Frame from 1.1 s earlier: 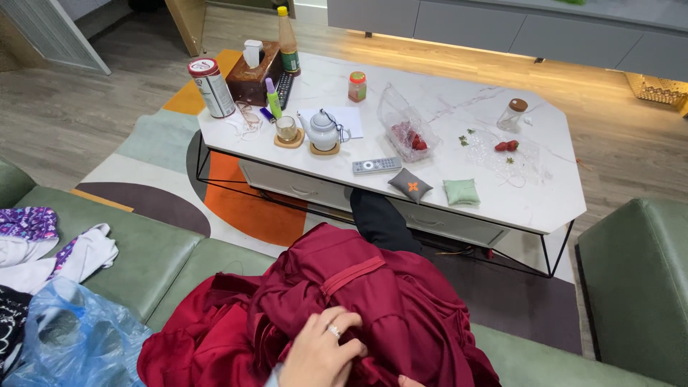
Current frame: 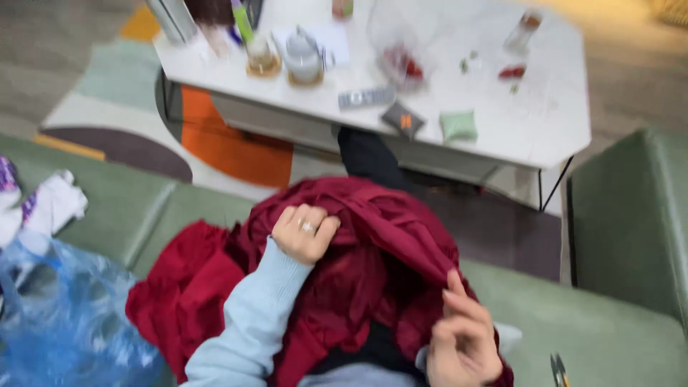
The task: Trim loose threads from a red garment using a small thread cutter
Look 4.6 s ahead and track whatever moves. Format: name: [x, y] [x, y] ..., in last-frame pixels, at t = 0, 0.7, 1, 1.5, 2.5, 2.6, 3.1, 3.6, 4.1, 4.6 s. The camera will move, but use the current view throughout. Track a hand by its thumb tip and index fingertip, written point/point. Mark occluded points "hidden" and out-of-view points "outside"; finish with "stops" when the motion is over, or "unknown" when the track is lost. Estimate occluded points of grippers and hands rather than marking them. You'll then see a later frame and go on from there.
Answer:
burgundy velvet garment: [355, 263] [350, 247] [351, 249] [348, 243] [352, 241] stops
left hand: [330, 212]/[330, 225] [368, 298]/[378, 283] [380, 303]/[372, 281] [375, 310]/[371, 290] [391, 327]/[382, 299] [391, 328]/[382, 299] [390, 333]/[383, 299] stops
right hand: [443, 319]/[438, 329] [417, 370]/[422, 372] [402, 374]/[406, 370] [450, 338]/[453, 341] [414, 337]/[407, 321] [413, 336]/[407, 321] [417, 332]/[409, 324] [408, 341]/[405, 327] [413, 333]/[407, 330] [404, 337]/[404, 330]

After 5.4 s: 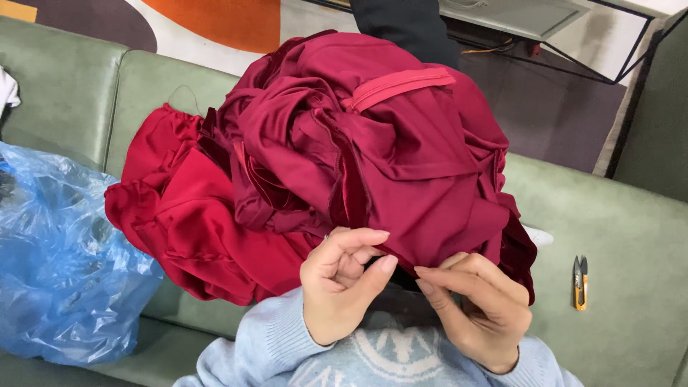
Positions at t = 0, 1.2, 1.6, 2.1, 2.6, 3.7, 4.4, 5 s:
burgundy velvet garment: [362, 149] [360, 150] [357, 156] [316, 166] [306, 165] [319, 164] [335, 161] [335, 160]
left hand: [393, 264]/[383, 236] [393, 273]/[384, 231] [377, 274]/[355, 213] [355, 295]/[341, 201] [351, 304]/[340, 203] [360, 270]/[356, 234] [370, 273]/[348, 223] [371, 276]/[349, 223]
right hand: [418, 279]/[423, 270] [420, 270]/[417, 270] [415, 310]/[407, 279] [343, 266]/[326, 250] [340, 274]/[320, 252] [381, 252]/[368, 232] [385, 285]/[390, 270] [395, 288]/[390, 275]

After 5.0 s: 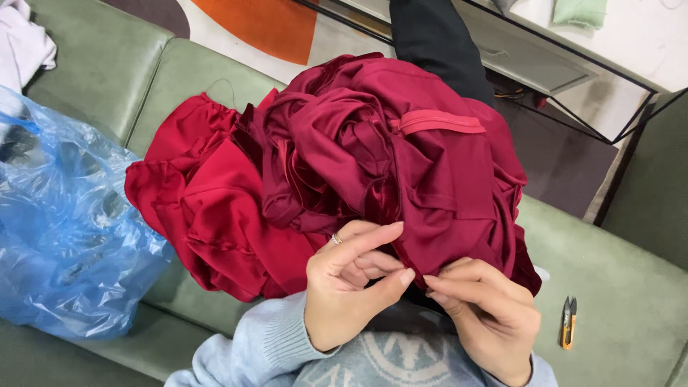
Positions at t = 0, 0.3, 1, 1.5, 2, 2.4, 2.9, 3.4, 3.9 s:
left hand: [410, 279]/[398, 227] [405, 271]/[395, 229] [402, 266]/[394, 236] [403, 271]/[395, 238] [405, 273]/[398, 243] [403, 274]/[397, 245] [405, 280]/[399, 239] stops
right hand: [432, 293]/[429, 280] [428, 285]/[433, 270] [448, 278]/[432, 269] [441, 286]/[428, 274] [438, 288]/[430, 274] [430, 292]/[424, 279] [430, 293]/[425, 279] [415, 294]/[421, 280] [427, 279]/[424, 277]

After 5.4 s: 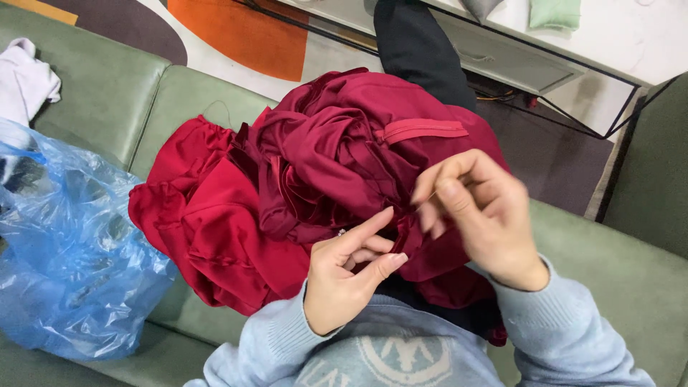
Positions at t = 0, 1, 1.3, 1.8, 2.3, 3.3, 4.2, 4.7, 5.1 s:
burgundy velvet garment: [376, 177] [382, 184] [382, 185] [380, 184] [381, 184] [380, 186] [398, 219] [412, 218] [417, 240]
left hand: [401, 259]/[388, 212] [402, 254]/[389, 207] [397, 240]/[394, 217] [389, 234]/[386, 235] [393, 233]/[385, 223] [389, 245]/[369, 227] [343, 233]/[330, 215] [240, 222]/[210, 201] [276, 181]/[253, 155]
right hand: [441, 184]/[441, 194] [415, 153]/[419, 153] [401, 180]/[398, 175] [410, 163]/[397, 165] [402, 164]/[392, 162] [471, 163]/[457, 128] [576, 297]/[661, 244] [664, 304]/outside unknown

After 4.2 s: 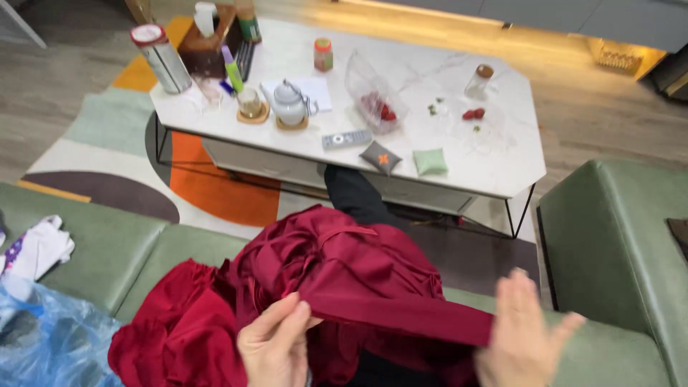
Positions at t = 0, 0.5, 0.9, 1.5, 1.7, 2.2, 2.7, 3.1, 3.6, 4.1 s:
burgundy velvet garment: [344, 296] [355, 295] [358, 307] [375, 305] [383, 297] [386, 287] [378, 286] stops
left hand: [304, 311]/[294, 298] [227, 303]/[208, 289] [254, 272]/[239, 258] [493, 335]/[493, 284] [480, 327]/[480, 327] [470, 343]/[474, 328] [463, 338]/[467, 316] [459, 332]/[464, 309] [458, 333]/[467, 306] [459, 323]/[463, 298]
right hand: [495, 344]/[510, 280] [585, 352]/[633, 286] unknown

